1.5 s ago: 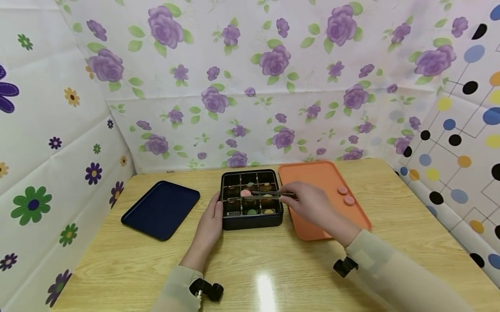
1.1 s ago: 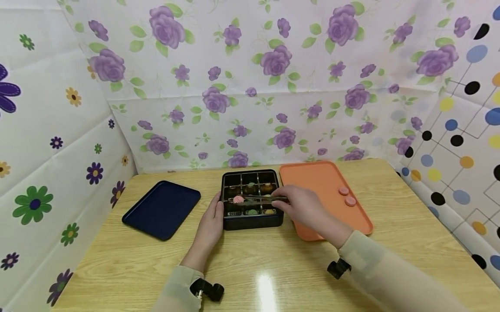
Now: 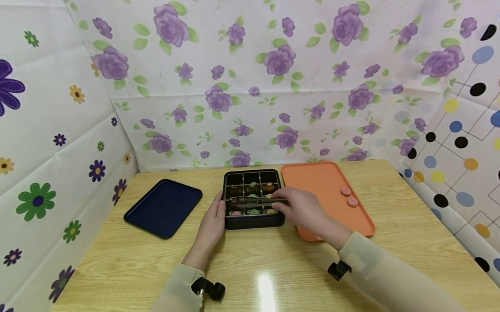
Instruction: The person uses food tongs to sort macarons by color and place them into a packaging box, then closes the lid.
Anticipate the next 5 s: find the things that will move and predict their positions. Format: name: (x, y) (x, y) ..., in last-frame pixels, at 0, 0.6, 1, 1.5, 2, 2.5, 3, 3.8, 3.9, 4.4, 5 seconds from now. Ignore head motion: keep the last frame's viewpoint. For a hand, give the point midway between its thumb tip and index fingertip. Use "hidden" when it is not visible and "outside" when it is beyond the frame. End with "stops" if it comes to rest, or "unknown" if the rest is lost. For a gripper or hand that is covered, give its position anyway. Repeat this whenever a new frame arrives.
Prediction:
metal food tongs: (261, 202) (281, 196) (299, 193) (322, 192) (340, 190) (355, 193) (366, 195) stops
right hand: (268, 202) (286, 198) (305, 197) (327, 196) (343, 195) (359, 198) (368, 199) stops

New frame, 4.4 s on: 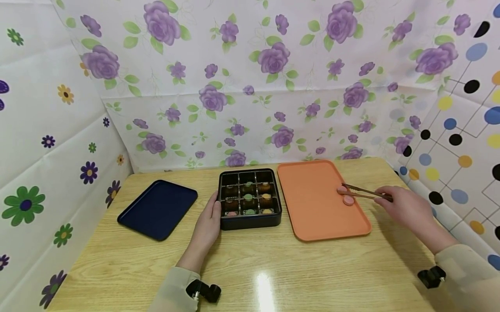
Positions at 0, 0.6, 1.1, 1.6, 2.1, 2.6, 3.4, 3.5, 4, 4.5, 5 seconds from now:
metal food tongs: (365, 192) (365, 192) (363, 192) (356, 188) (343, 183) (326, 180) (301, 180) (299, 179) (282, 183) (266, 186) (256, 187)
pink macaron: (342, 189) (342, 189) (340, 188) (334, 185) (321, 181) (303, 177) (279, 179) (276, 179) (259, 182) (244, 186) (234, 188)
right hand: (368, 196) (368, 196) (365, 195) (358, 192) (346, 187) (329, 185) (308, 183) (305, 184) (287, 185) (272, 187) (261, 188)

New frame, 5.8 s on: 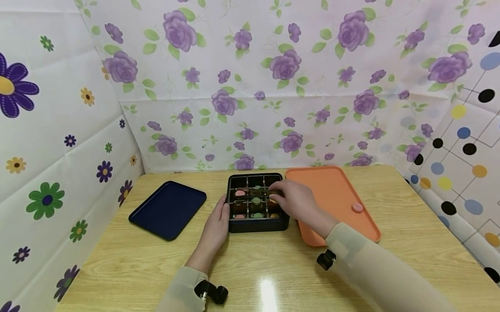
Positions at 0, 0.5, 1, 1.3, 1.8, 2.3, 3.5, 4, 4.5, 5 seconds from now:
metal food tongs: (260, 192) (262, 191) (276, 190) (287, 190) (305, 189) (321, 191) (356, 195) (366, 200) (376, 207) (382, 212)
right hand: (266, 194) (268, 194) (282, 193) (293, 192) (310, 193) (325, 196) (358, 200) (368, 205) (377, 211) (382, 214)

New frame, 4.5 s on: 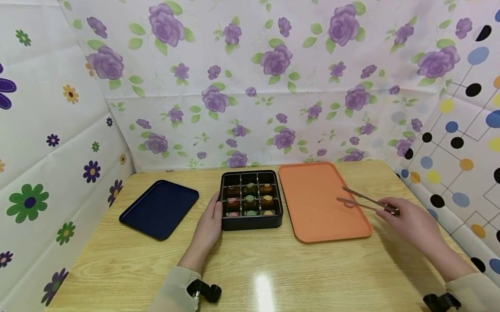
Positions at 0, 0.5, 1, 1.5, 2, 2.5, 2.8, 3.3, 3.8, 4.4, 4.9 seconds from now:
metal food tongs: (367, 202) (373, 207) (373, 207) (373, 208) (375, 209) (374, 208) (368, 203) (348, 193) (323, 186) (295, 182) (278, 180)
pink macaron: (349, 203) (349, 203) (349, 203) (349, 201) (349, 201) (348, 201) (343, 197) (323, 187) (299, 181) (272, 180) (255, 178)
right hand: (368, 205) (374, 209) (375, 212) (376, 212) (377, 213) (377, 211) (370, 206) (351, 197) (327, 190) (300, 185) (282, 181)

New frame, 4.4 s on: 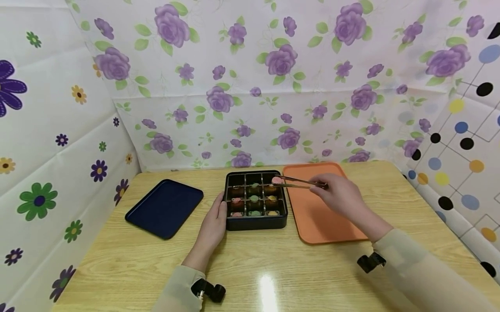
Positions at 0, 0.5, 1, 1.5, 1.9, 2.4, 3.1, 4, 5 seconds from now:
metal food tongs: (300, 183) (283, 181) (268, 178) (259, 177) (258, 176) (256, 176) (261, 177) (306, 176) (352, 185)
pink macaron: (277, 180) (259, 178) (246, 177) (239, 178) (238, 178) (237, 178) (237, 189) stops
right hand: (305, 186) (286, 181) (272, 180) (264, 179) (262, 179) (260, 180) (268, 179) (308, 181) (353, 192)

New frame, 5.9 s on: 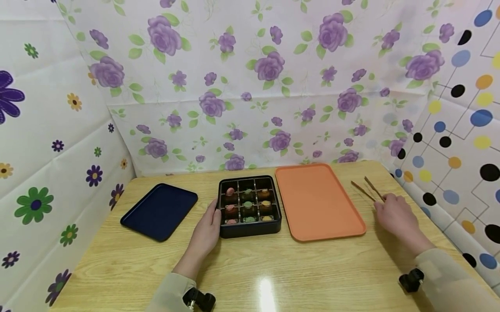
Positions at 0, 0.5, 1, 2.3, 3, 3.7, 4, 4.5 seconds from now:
metal food tongs: (372, 193) (379, 195) (380, 197) (384, 207) stops
right hand: (376, 199) (383, 204) (383, 209) (317, 187) (259, 189) (215, 202) (199, 210) (185, 218)

